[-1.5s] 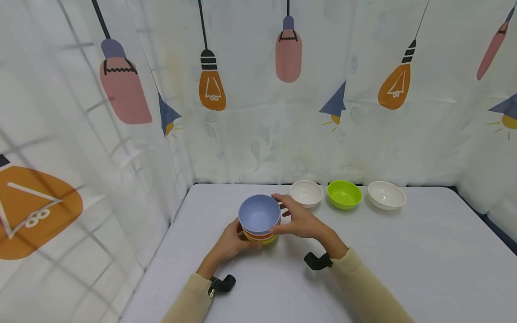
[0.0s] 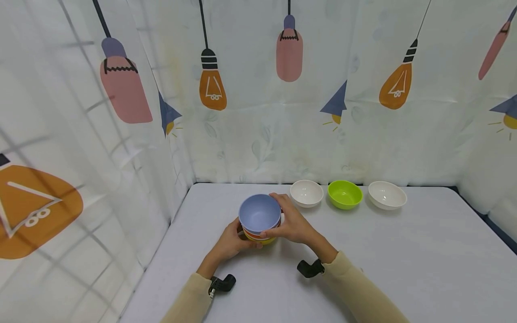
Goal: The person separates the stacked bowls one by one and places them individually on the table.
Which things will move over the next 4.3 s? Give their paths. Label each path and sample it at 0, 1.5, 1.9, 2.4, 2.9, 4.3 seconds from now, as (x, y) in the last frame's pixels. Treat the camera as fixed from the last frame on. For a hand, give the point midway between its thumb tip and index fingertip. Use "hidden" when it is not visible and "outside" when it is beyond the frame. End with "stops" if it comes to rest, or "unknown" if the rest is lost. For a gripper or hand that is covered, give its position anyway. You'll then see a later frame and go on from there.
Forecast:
blue bowl: (260, 214) (272, 199) (293, 193) (335, 203) (367, 217) (407, 226)
right hand: (255, 216) (269, 202) (290, 196) (334, 205) (365, 219) (411, 229)

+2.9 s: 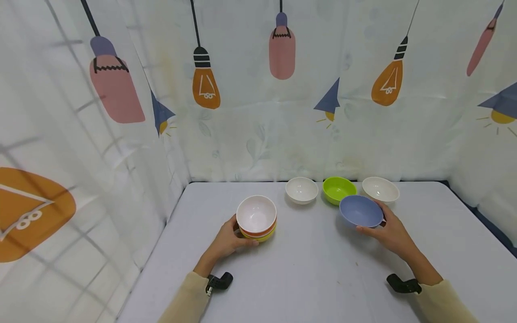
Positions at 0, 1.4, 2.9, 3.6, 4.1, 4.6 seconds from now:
blue bowl: (361, 213) (399, 220) stops
right hand: (359, 214) (403, 223) (349, 209) (279, 218) (258, 217) (253, 216)

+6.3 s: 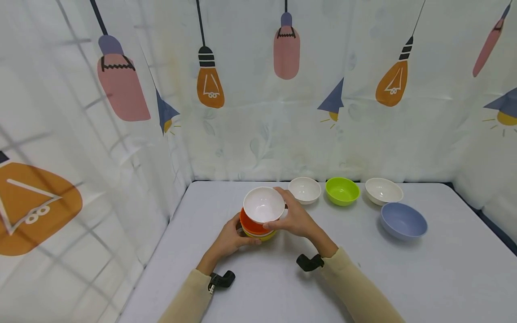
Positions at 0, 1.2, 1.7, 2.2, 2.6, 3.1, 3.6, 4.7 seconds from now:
white bowl: (264, 205) (282, 197) (304, 206) (326, 214) (339, 219) (346, 220) (350, 219) (350, 218)
right hand: (258, 208) (278, 200) (301, 208) (324, 216) (336, 220) (340, 222) (344, 222) (345, 216)

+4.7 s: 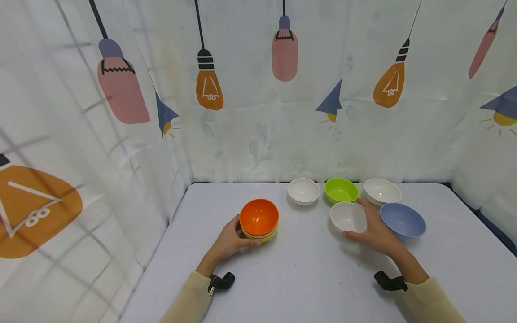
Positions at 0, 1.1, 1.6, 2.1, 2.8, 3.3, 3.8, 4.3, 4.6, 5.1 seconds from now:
orange bowl: (259, 217) (259, 217) (259, 217) (259, 217) (259, 217) (260, 217) (266, 206) (273, 203) (282, 202) (293, 207)
right hand: (345, 217) (280, 220) (263, 219) (257, 218) (255, 218) (256, 217) (261, 208) (269, 204) (279, 203) (289, 208)

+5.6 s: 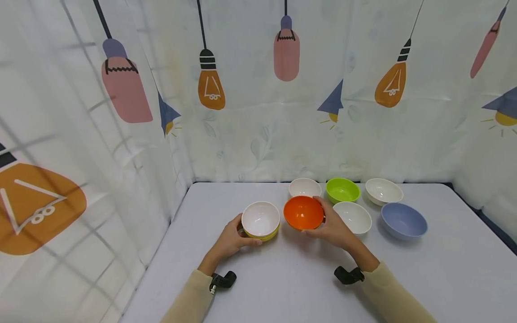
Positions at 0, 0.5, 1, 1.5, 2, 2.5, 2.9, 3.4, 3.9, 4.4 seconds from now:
right hand: (301, 215) (298, 221) (299, 222) (299, 221) (301, 219) (296, 220) (282, 219) (264, 219) (257, 220) (256, 220)

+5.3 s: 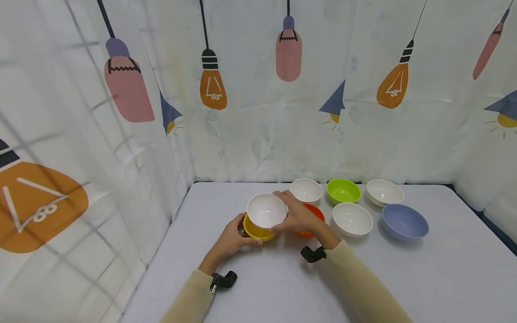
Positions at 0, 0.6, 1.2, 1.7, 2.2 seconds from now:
white bowl: (267, 211) (273, 209) (277, 206) (276, 211) (272, 219)
yellow bowl: (258, 230) (258, 227) (258, 222) (252, 203) (262, 193)
left hand: (249, 227) (249, 228) (249, 224) (245, 208) (246, 198)
right hand: (262, 213) (268, 212) (273, 209) (272, 214) (269, 221)

